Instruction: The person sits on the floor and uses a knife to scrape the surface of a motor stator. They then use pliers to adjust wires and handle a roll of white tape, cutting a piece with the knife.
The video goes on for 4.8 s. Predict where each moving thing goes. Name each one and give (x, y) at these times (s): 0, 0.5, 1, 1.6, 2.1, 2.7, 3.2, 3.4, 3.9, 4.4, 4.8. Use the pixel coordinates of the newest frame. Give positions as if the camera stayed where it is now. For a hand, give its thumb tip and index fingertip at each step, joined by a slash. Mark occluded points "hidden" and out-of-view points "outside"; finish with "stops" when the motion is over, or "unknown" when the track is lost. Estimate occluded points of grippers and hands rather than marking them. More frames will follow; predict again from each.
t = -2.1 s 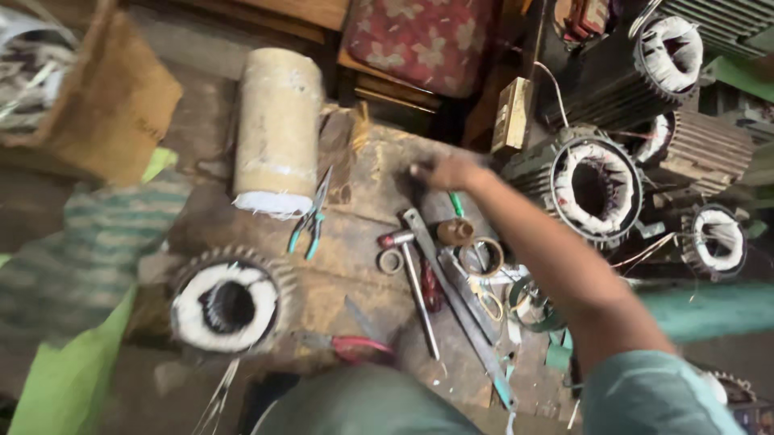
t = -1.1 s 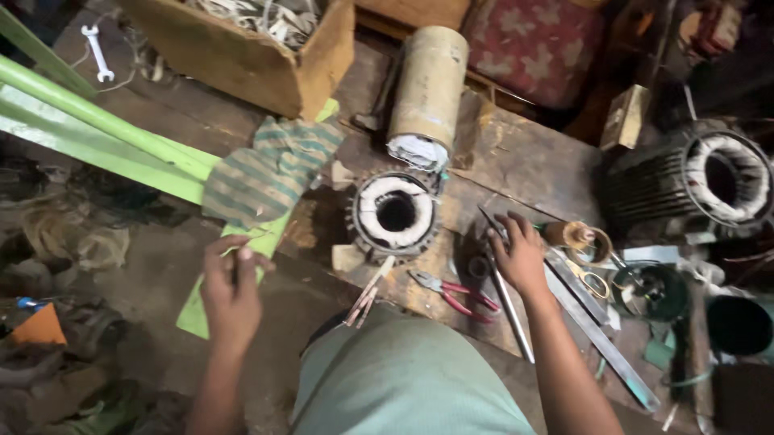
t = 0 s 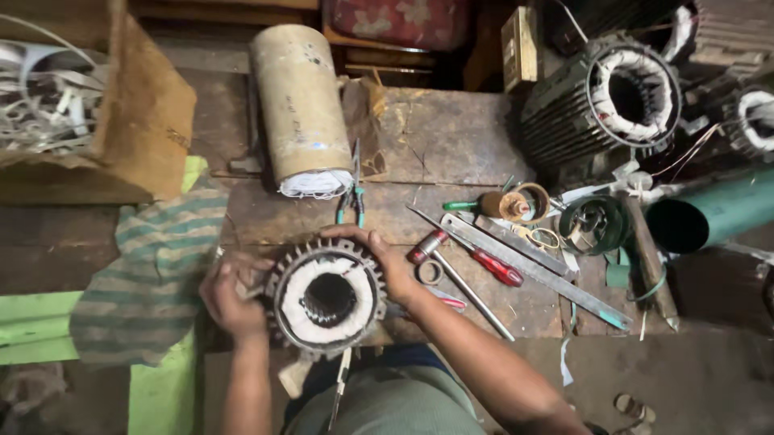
small finned motor stator with white windings: (327, 298) (458, 269) (494, 132) (460, 118) (468, 103) (489, 95) (485, 98) (490, 93) (484, 100) stops
left hand: (228, 268)/(252, 270) (398, 228)/(401, 236) (516, 53)/(496, 80) (518, 49)/(505, 43) (551, 103)/(535, 73) (516, 119)/(502, 103) (521, 111)/(507, 109) (525, 109)/(512, 98) (345, 289)/(339, 273) (303, 385)/(294, 375) (260, 377)/(248, 370)
right hand: (378, 233)/(330, 237) (511, 240)/(456, 230) (545, 165)/(523, 140) (520, 119)/(508, 109) (508, 134)/(517, 122) (505, 143)/(534, 120) (510, 146)/(538, 105) (509, 150)/(537, 111) (549, 287)/(545, 269) (453, 278)/(458, 266) (427, 302)/(425, 283)

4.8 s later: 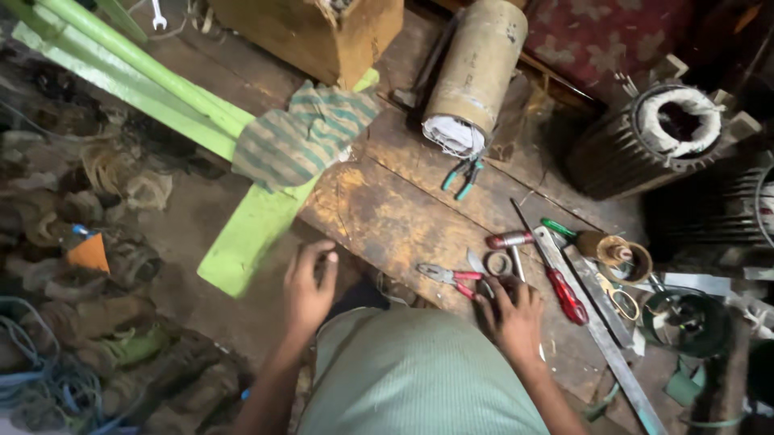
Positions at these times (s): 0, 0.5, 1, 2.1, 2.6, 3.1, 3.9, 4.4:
beige cylindrical stator with white wire coils: (474, 75) (474, 75) (474, 75) (479, 79) (468, 101) (467, 109) (446, 132) (439, 132)
teal-handled long-nose pliers: (467, 169) (467, 169) (489, 184) (506, 193) (495, 199) (495, 190) hidden hidden
red-handled combination pliers: (457, 279) (457, 279) (457, 279) (457, 279) (505, 276) (508, 267) stops
stained brown rag: (518, 111) (518, 111) (518, 111) (518, 111) (518, 111) (518, 111) (518, 111) (492, 88)
left hand: (333, 256)/(327, 245) (363, 201)/(364, 185) (471, 219)/(486, 198) (478, 107)/(489, 86) (527, 40)/(515, 14) (530, 38)/(502, 36) (467, 169)/(459, 133) (478, 167)/(446, 147)
right hand: (485, 297)/(494, 280) (522, 278)/(534, 275) (498, 292)/(513, 282) (464, 166)/(481, 163) (501, 258)/(507, 261) (501, 197)/(528, 188) (508, 164)/(539, 158) (512, 113)/(536, 103)

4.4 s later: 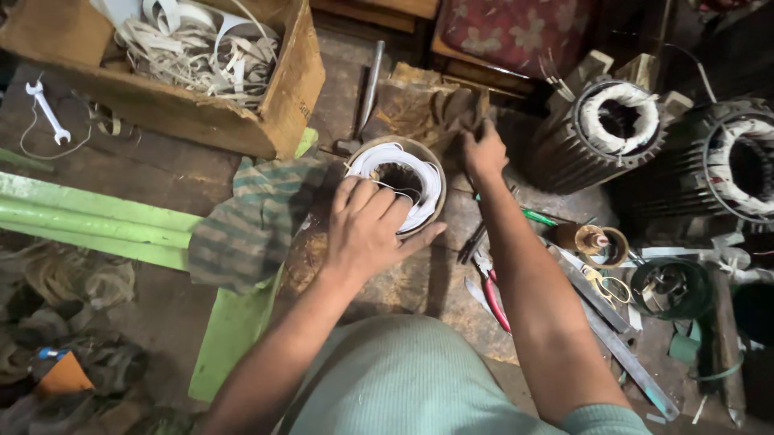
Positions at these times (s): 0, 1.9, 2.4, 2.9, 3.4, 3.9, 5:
beige cylindrical stator with white wire coils: (393, 191) (389, 163) (390, 158) (392, 154) (362, 260) (385, 247) (414, 297)
stained brown rag: (429, 109) (401, 289) (393, 287) (378, 257) (378, 232) stops
thin dark metal rod: (472, 243) (464, 165) (473, 181) stops
left hand: (442, 227)/(405, 211) (430, 121)/(414, 88) unknown
right hand: (456, 130)/(476, 113) (433, 189)/(449, 171) (373, 336)/(376, 294) (357, 287)/(366, 245) (413, 246)/(416, 195) (427, 229)/(422, 195) (442, 243)/(406, 225)

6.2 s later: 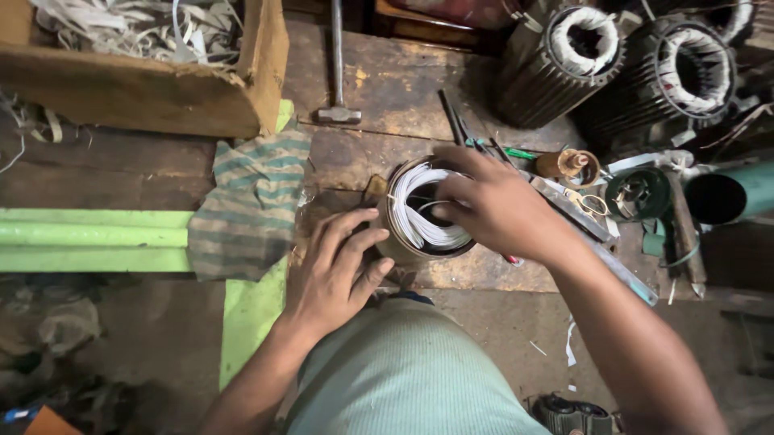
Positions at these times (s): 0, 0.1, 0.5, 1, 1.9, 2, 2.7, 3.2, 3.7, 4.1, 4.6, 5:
beige cylindrical stator with white wire coils: (429, 211) (430, 211) (431, 210) (437, 217) (442, 267) (442, 267) (444, 219) (442, 217) (454, 217) stops
left hand: (389, 261)/(380, 229) (386, 259)/(378, 226) (455, 210)/(449, 193) (441, 199)/(436, 191) (471, 288)/(443, 270) (460, 288)/(430, 257) (482, 253)/(491, 232) (488, 246)/(490, 228) (487, 255)/(484, 226) (504, 231)/(554, 208) (456, 310)/(449, 292) (483, 306)/(476, 273)
right hand: (441, 208)/(442, 191) (490, 192)/(486, 183) (564, 239)/(568, 220) (475, 232)/(483, 215) (498, 265)/(482, 267) (478, 260)/(464, 265) (551, 228)/(523, 221) outside (490, 247)/(504, 223) (492, 250)/(487, 228) (491, 287)/(482, 256) (498, 269)/(498, 252)

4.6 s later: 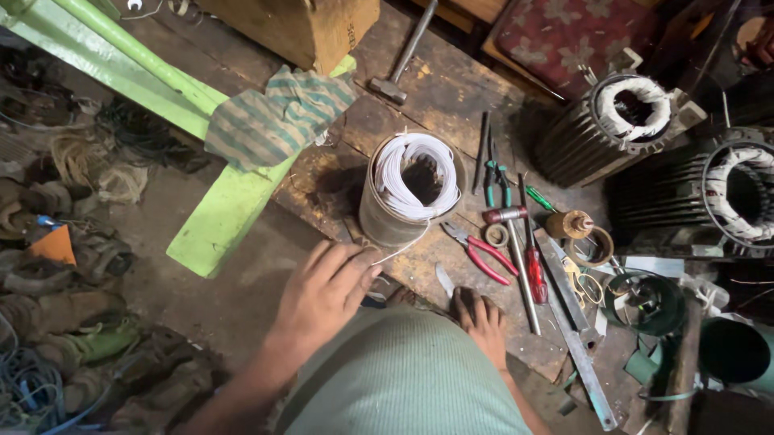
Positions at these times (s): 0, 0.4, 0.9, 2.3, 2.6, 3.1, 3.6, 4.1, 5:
small steel knife blade: (445, 280) hidden hidden (480, 225) (471, 244) (512, 290) (494, 270) (512, 298) (544, 349)
left hand: (376, 271)/(379, 250) (391, 261)/(395, 220) (466, 246)/(473, 229) (446, 278)/(447, 269) (446, 282)/(448, 270) (452, 285)/(440, 270) (460, 266)/(439, 256) (447, 260)/(447, 229) (496, 300)/(493, 283)
right hand: (454, 324)/(461, 289) (469, 309)/(477, 295) (494, 304)/(504, 254) (463, 297)/(491, 254) (462, 298)/(476, 270) (518, 344)/(523, 300) (489, 325)/(494, 270) (728, 334)/(746, 284) (534, 367)/(542, 302)

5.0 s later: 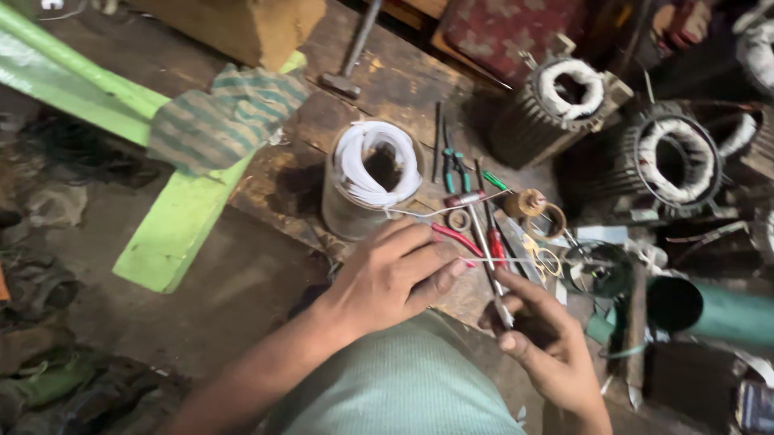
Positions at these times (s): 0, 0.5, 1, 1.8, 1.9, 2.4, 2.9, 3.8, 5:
small steel knife blade: (502, 312) (490, 289) (482, 304) (462, 305) (551, 310) (463, 282) (451, 277) hidden hidden
left hand: (456, 274)/(451, 258) (460, 290)/(454, 277) (453, 300)/(452, 281) (444, 311)/(427, 299) (429, 301)/(414, 292) (430, 299)/(406, 291) (419, 310)/(403, 296) (423, 289)/(383, 278) (437, 313)/(402, 292)
right hand: (498, 336)/(501, 275) (491, 312)/(483, 279) (474, 325)/(469, 276) (465, 329)/(456, 306) (551, 338)/(556, 315) (461, 314)/(467, 262) (431, 310)/(436, 260) (667, 349)/(689, 353) (602, 318)/(601, 292)

